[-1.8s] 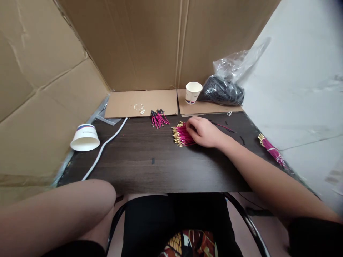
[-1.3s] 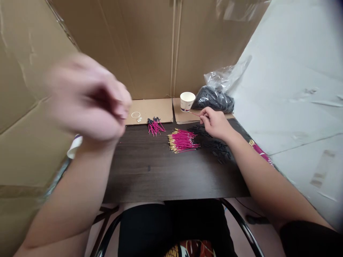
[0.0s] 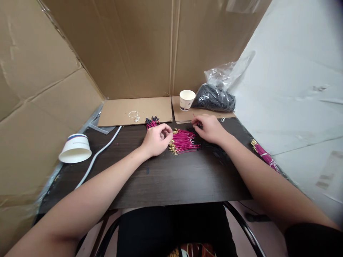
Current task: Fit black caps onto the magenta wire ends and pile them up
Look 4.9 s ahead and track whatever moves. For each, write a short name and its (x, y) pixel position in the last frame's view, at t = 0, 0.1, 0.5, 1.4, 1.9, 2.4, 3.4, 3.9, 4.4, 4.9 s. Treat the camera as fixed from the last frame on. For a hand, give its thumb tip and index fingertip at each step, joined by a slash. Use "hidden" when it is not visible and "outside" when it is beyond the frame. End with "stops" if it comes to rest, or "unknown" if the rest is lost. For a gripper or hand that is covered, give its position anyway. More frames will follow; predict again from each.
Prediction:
magenta wire: (196, 120) (196, 120) (196, 120) (179, 126) (180, 126) (178, 122) (178, 129) (179, 130) stops
small black cap: hidden hidden (193, 126) (179, 134) (177, 135) (171, 127) (170, 124) (172, 128) (175, 130) (175, 131)
left hand: (172, 136)/(171, 135) (172, 136)/(172, 135) (173, 138)/(172, 137) (182, 135)/(181, 140) (181, 138)/(179, 139) (170, 125)/(172, 128) (169, 122)/(170, 129) (173, 124)/(172, 131) (176, 128)/(173, 134) (177, 129)/(174, 136)
right hand: (196, 126)/(192, 126) (196, 127)/(192, 126) (195, 127)/(192, 126) (179, 136)/(177, 135) (179, 137)/(175, 133) (184, 130)/(179, 131) (186, 131)/(180, 130) (182, 133)/(180, 132) (180, 133)/(179, 135) (180, 134)/(178, 135)

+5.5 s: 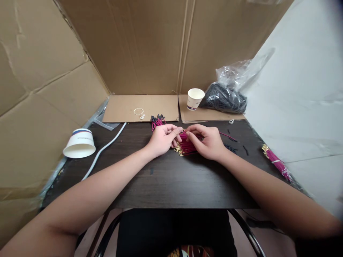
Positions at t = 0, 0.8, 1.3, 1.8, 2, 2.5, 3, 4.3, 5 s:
magenta wire: (186, 132) (187, 129) (187, 130) (187, 129) (188, 128) (188, 131) (169, 122) (150, 120) hidden
small black cap: (182, 130) (181, 128) (181, 129) (182, 130) (184, 125) (190, 122) (169, 115) (151, 113) hidden
left hand: (184, 128)/(180, 135) (182, 128)/(180, 131) (183, 128)/(181, 133) (183, 130)/(181, 134) (186, 137)/(183, 136) (189, 141)/(186, 142) (171, 129)/(167, 135) (151, 133)/(153, 133) (152, 126)/(150, 129)

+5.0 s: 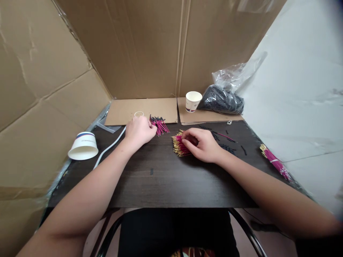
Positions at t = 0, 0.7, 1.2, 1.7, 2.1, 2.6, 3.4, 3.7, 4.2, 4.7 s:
magenta wire: hidden (155, 117) (153, 113) (165, 117) (177, 127) (181, 131) (174, 128) (154, 110) (153, 112) hidden
left hand: (152, 128)/(150, 131) (151, 120)/(151, 121) (146, 113)/(146, 114) (154, 115)/(154, 117) (168, 124)/(168, 126) (176, 131)/(175, 130) (173, 129)/(173, 131) (151, 116)/(152, 118) (152, 116)/(152, 120) (162, 124)/(159, 127)
right hand: (185, 141)/(184, 142) (184, 141)/(184, 143) (184, 142)/(184, 143) (185, 137)/(185, 135) (185, 134)/(185, 132) (187, 134)/(186, 134) (186, 135)/(188, 126) (187, 136)/(189, 126) (186, 138)/(186, 134) (185, 139)/(186, 136)

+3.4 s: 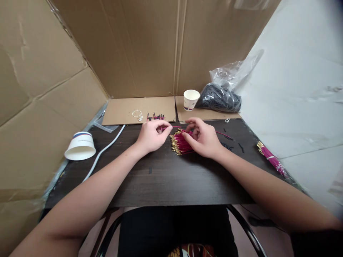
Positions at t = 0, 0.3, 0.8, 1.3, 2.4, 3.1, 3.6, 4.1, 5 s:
magenta wire: (171, 127) (152, 109) (151, 111) hidden hidden hidden hidden hidden hidden
left hand: (171, 127)/(171, 130) (149, 115)/(150, 117) (150, 115)/(150, 119) (160, 123)/(157, 126) (145, 121)/(145, 122) (155, 118)/(156, 119) (163, 128)/(165, 131) (163, 129)/(164, 132) (145, 123)/(142, 126)
right hand: (184, 134)/(186, 125) (185, 135)/(187, 125) (184, 137)/(184, 133) (183, 138)/(184, 135) (183, 139)/(183, 137) stops

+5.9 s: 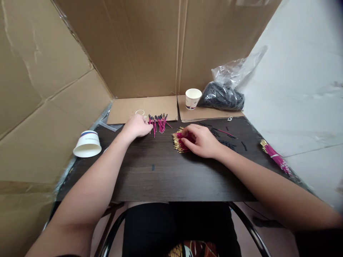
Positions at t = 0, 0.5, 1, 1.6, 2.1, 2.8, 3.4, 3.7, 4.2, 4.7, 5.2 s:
bunch of black-capped magenta wires: (159, 124) (160, 123) (160, 122) (161, 116) (179, 131) (183, 134) (182, 133) (182, 133) (181, 135) (183, 135) (184, 135)
left hand: (149, 129)/(148, 131) (168, 119)/(153, 127) (160, 124)/(155, 126) (163, 117)/(164, 121) (184, 128)/(186, 133) (190, 131)/(192, 135) (190, 132)/(190, 136) (191, 132)/(191, 136) (189, 131)/(190, 139) (192, 133)/(192, 139) (193, 135)/(191, 140)
right hand: (184, 140)/(183, 138) (184, 140)/(183, 138) (184, 140)/(183, 139) (184, 137)/(184, 135) (178, 155)/(185, 110) (178, 154)/(185, 112) (179, 153)/(184, 112) (179, 155)/(183, 113) (178, 164)/(182, 113) (178, 155)/(182, 114) (179, 153)/(181, 115)

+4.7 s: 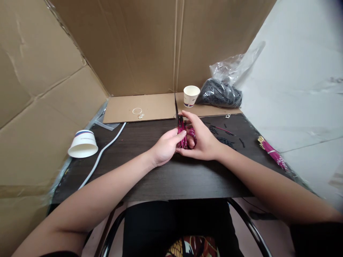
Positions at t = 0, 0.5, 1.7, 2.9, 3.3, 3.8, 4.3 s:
bunch of black-capped magenta wires: (182, 133) (183, 133) (181, 127) stops
left hand: (191, 130)/(191, 137) (192, 133)/(190, 138) (186, 130)/(187, 128) (188, 129)/(185, 131) (186, 132)/(184, 134) stops
right hand: (177, 153)/(181, 112) (178, 152)/(179, 112) (184, 126)/(188, 129) (186, 129)/(190, 119) (188, 127)/(190, 115) (189, 125)/(192, 118) (184, 126)/(190, 128)

